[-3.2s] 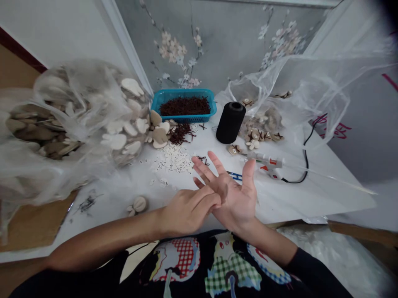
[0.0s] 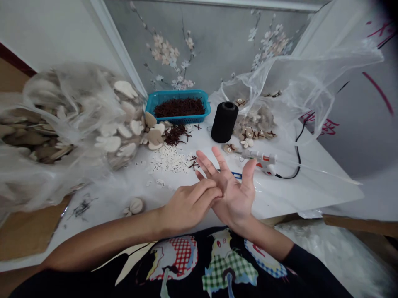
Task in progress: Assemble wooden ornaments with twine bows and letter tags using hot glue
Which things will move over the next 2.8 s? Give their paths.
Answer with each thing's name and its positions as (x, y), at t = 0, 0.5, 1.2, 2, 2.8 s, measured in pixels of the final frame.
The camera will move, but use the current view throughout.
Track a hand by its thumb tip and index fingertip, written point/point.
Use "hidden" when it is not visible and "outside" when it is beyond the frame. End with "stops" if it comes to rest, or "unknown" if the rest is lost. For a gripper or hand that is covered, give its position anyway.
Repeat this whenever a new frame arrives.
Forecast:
left hand: (216, 197)/(219, 197) (198, 198)/(202, 195) (155, 141)/(148, 144) (158, 137)/(153, 140) (133, 193)/(137, 187)
right hand: (255, 158)/(214, 147) (255, 157)/(215, 148) (223, 202)/(219, 188) (229, 196)/(223, 189) (224, 177)/(213, 193)

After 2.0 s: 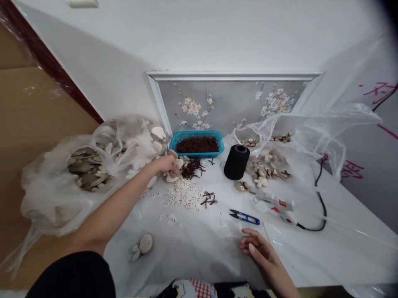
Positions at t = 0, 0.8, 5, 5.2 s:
left hand: (182, 169)/(177, 171) (156, 223)/(158, 217) (158, 195)/(161, 200) (176, 220)/(174, 215)
right hand: (250, 244)/(242, 232) (244, 220)/(231, 236) unknown

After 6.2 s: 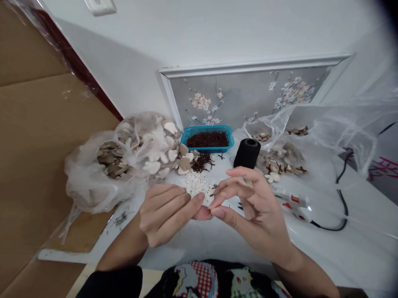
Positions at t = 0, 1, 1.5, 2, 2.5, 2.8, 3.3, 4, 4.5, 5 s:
left hand: (202, 208)/(200, 201) (197, 210)/(199, 199) (193, 207)/(196, 199) (200, 213)/(194, 196) (196, 209)/(196, 199) (192, 212)/(192, 203) (202, 217)/(207, 214) (209, 216)/(210, 210) (150, 216)/(152, 222) (117, 228)/(119, 222)
right hand: (217, 214)/(228, 175) (210, 213)/(210, 212) (211, 210)/(210, 213) (221, 200)/(216, 201) (203, 218)/(201, 201) (194, 218)/(195, 207) (237, 203)/(237, 200) (213, 210)/(211, 195) (183, 220)/(182, 211) (140, 233)/(134, 229)

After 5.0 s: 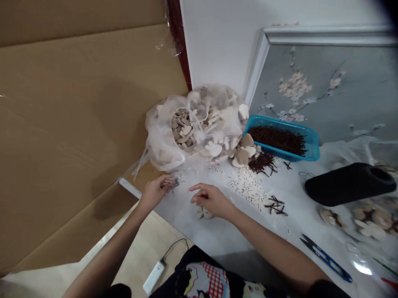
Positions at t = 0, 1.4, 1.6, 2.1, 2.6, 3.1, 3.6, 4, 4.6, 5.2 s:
left hand: (174, 182)/(173, 177) (182, 221)/(185, 218) (186, 223)/(187, 223) (194, 231)/(194, 232) (202, 236)/(203, 237) (208, 240)/(207, 246) (218, 246)/(208, 255) (215, 245)/(208, 262) (216, 244)/(208, 263) (221, 256)/(218, 257)
right hand: (194, 198)/(189, 192) (188, 235)/(176, 219) (196, 239)/(184, 215) (208, 241)/(200, 234) (222, 237)/(212, 244) (234, 249)/(229, 260) (245, 261)/(239, 272) (254, 264)/(248, 277) (247, 260)/(246, 278) (236, 255)/(234, 257)

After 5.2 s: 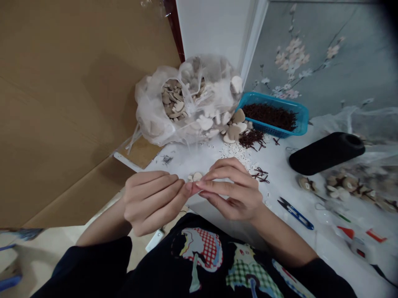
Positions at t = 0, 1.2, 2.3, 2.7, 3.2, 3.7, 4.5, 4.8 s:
left hand: (189, 194)/(188, 196) (193, 186)/(192, 187) (139, 181)/(140, 177) (141, 180)/(141, 178) (156, 181)/(151, 178) (149, 187)/(157, 181) (133, 168)/(134, 165) (131, 169)/(134, 162)
right hand: (202, 192)/(198, 189) (199, 182)/(199, 180) (168, 148)/(170, 149) (160, 160)/(160, 159) (159, 173)/(157, 171) (137, 206)/(133, 184) (191, 154)/(191, 156) (166, 167)/(161, 157)

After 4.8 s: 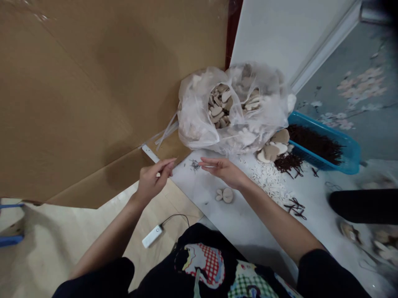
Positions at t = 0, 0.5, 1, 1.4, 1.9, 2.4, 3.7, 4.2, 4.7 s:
wooden bunny-shaped cutout: (226, 195) (226, 195) (226, 195) (230, 189) (226, 183) (228, 186) (228, 184) (228, 186) (225, 182)
left hand: (172, 166)/(177, 160) (183, 176)/(184, 174) (202, 184)/(205, 183) (233, 196)/(233, 185) (230, 190)/(234, 180) (231, 189)/(232, 187) (233, 187)/(230, 187) (232, 193)/(234, 187) (230, 185)/(227, 186)
right hand: (208, 172)/(202, 160) (204, 164)/(193, 153) (219, 166)/(209, 153) (334, 251)/(323, 230) outside/(339, 277) (356, 293)/(341, 273) (362, 296)/(350, 280) (363, 297)/(353, 281) outside/(356, 284)

